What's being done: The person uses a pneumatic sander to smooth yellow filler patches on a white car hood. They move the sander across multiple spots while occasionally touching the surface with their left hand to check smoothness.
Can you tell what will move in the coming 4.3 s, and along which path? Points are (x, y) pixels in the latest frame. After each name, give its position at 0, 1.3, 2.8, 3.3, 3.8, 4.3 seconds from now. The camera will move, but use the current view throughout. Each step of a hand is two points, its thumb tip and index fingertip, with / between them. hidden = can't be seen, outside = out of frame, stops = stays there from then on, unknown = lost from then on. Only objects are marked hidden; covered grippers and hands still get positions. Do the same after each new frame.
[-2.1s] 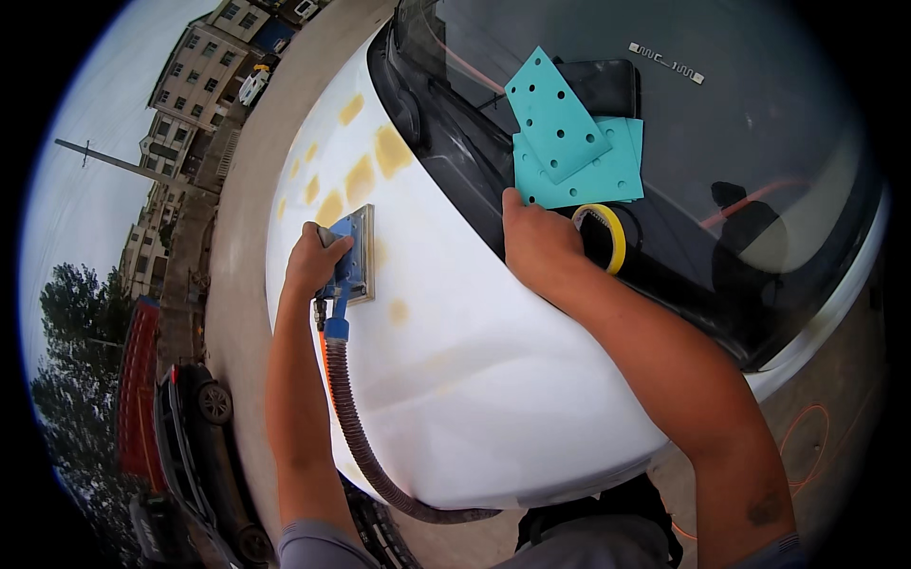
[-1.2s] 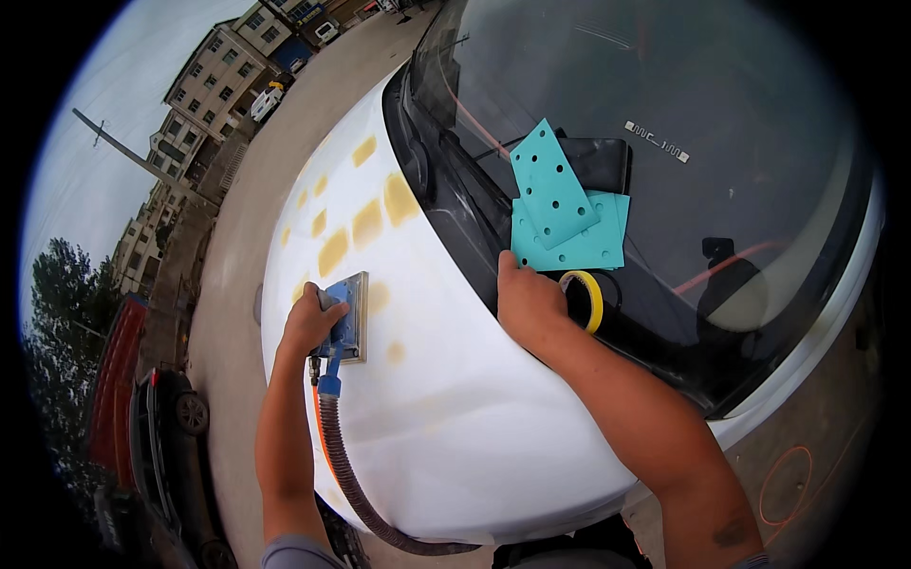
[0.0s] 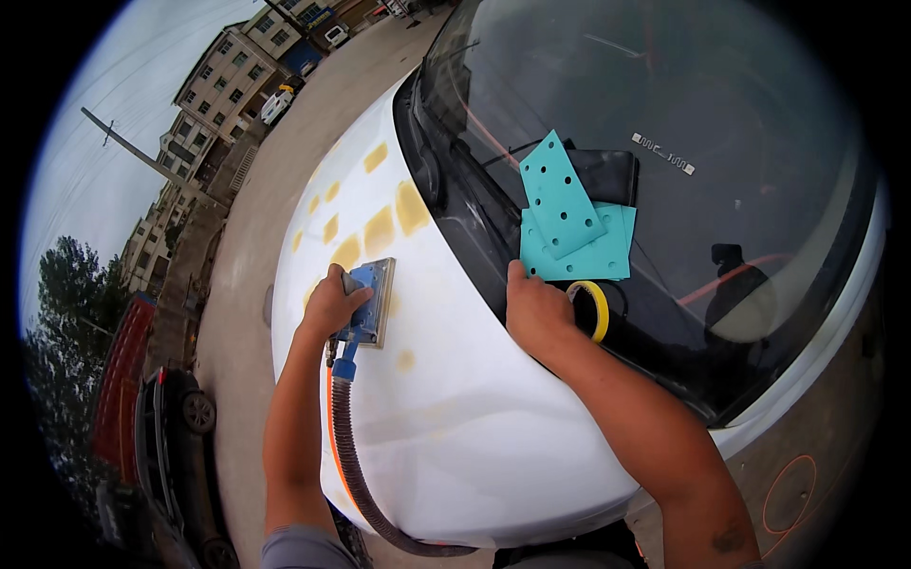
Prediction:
blue pneumatic sander with hose: (366, 303) (403, 293) (436, 274) (428, 299) (407, 350) (432, 331)
left hand: (370, 292)/(345, 279) (391, 236)/(403, 245) (332, 489)/(337, 491) (278, 408)/(280, 407) (278, 375)/(279, 369) (329, 349)/(329, 346)
right hand: (523, 302)/(523, 282) (375, 298)/(389, 250) (421, 271)/(430, 222) (418, 295)/(439, 246) (397, 354)/(424, 324) (418, 329)/(455, 302)

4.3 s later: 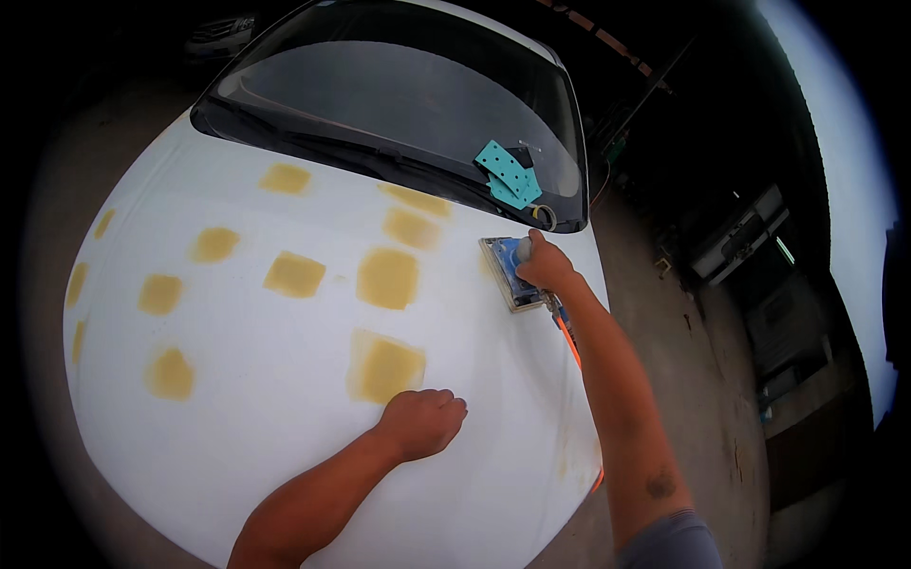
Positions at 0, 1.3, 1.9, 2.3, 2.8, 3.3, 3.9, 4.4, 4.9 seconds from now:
blue pneumatic sander with hose: (514, 272) (508, 301) (500, 289) (502, 280) (500, 277) (547, 264) (559, 301) (484, 275) (468, 259)
right hand: (523, 265)/(532, 229) (525, 306)/(532, 262) (518, 292)/(525, 249) (521, 283)/(528, 242) (519, 279)/(525, 238) (555, 260)/(568, 229) (573, 303)/(584, 269) (504, 279)/(506, 239) (483, 259)/(488, 220)

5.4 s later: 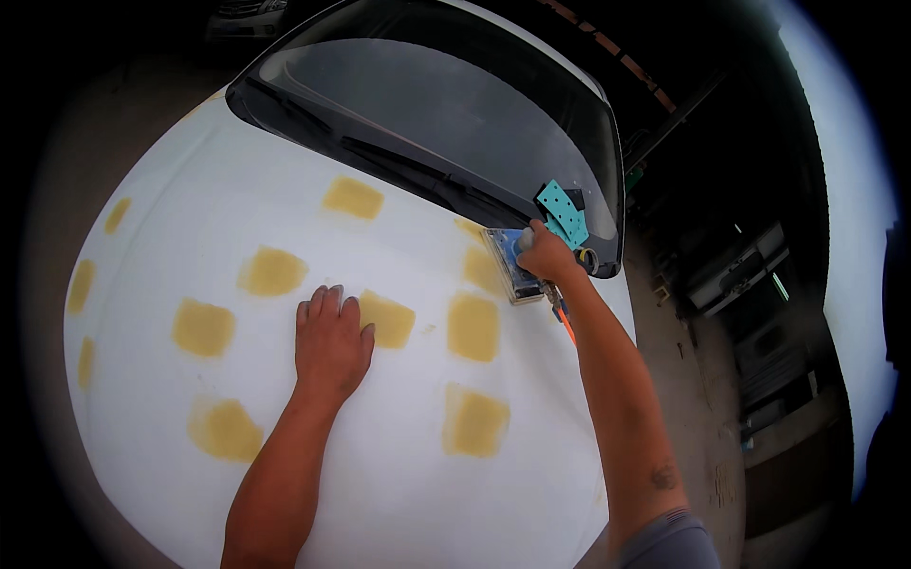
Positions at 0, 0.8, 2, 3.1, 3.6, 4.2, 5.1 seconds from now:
blue pneumatic sander with hose: (514, 263) (488, 244) (523, 250) (459, 218) (499, 227) (511, 237) (472, 223)
right hand: (520, 257)/(531, 220) (503, 244)/(500, 203) (536, 252)/(530, 212) (487, 222)/(468, 184) (524, 232)/(509, 195) (536, 241)/(522, 204) (500, 227)/(480, 189)

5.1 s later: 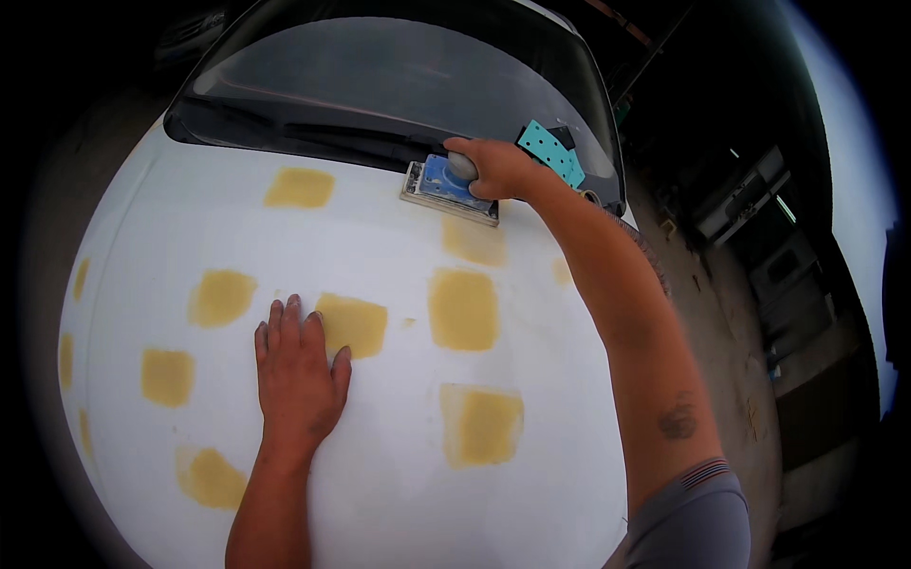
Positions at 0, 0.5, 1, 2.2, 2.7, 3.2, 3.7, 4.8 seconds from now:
blue pneumatic sander with hose: (450, 186) (515, 198) (443, 180) (426, 178) (468, 182) (471, 180) (493, 191) (505, 206)
right hand: (483, 185)/(452, 146) (538, 199)/(515, 159) (475, 179)/(445, 139) (452, 174)/(425, 137) (500, 181)/(474, 143) (502, 178)/(475, 139) (523, 190)/(501, 151) (521, 199)/(516, 162)

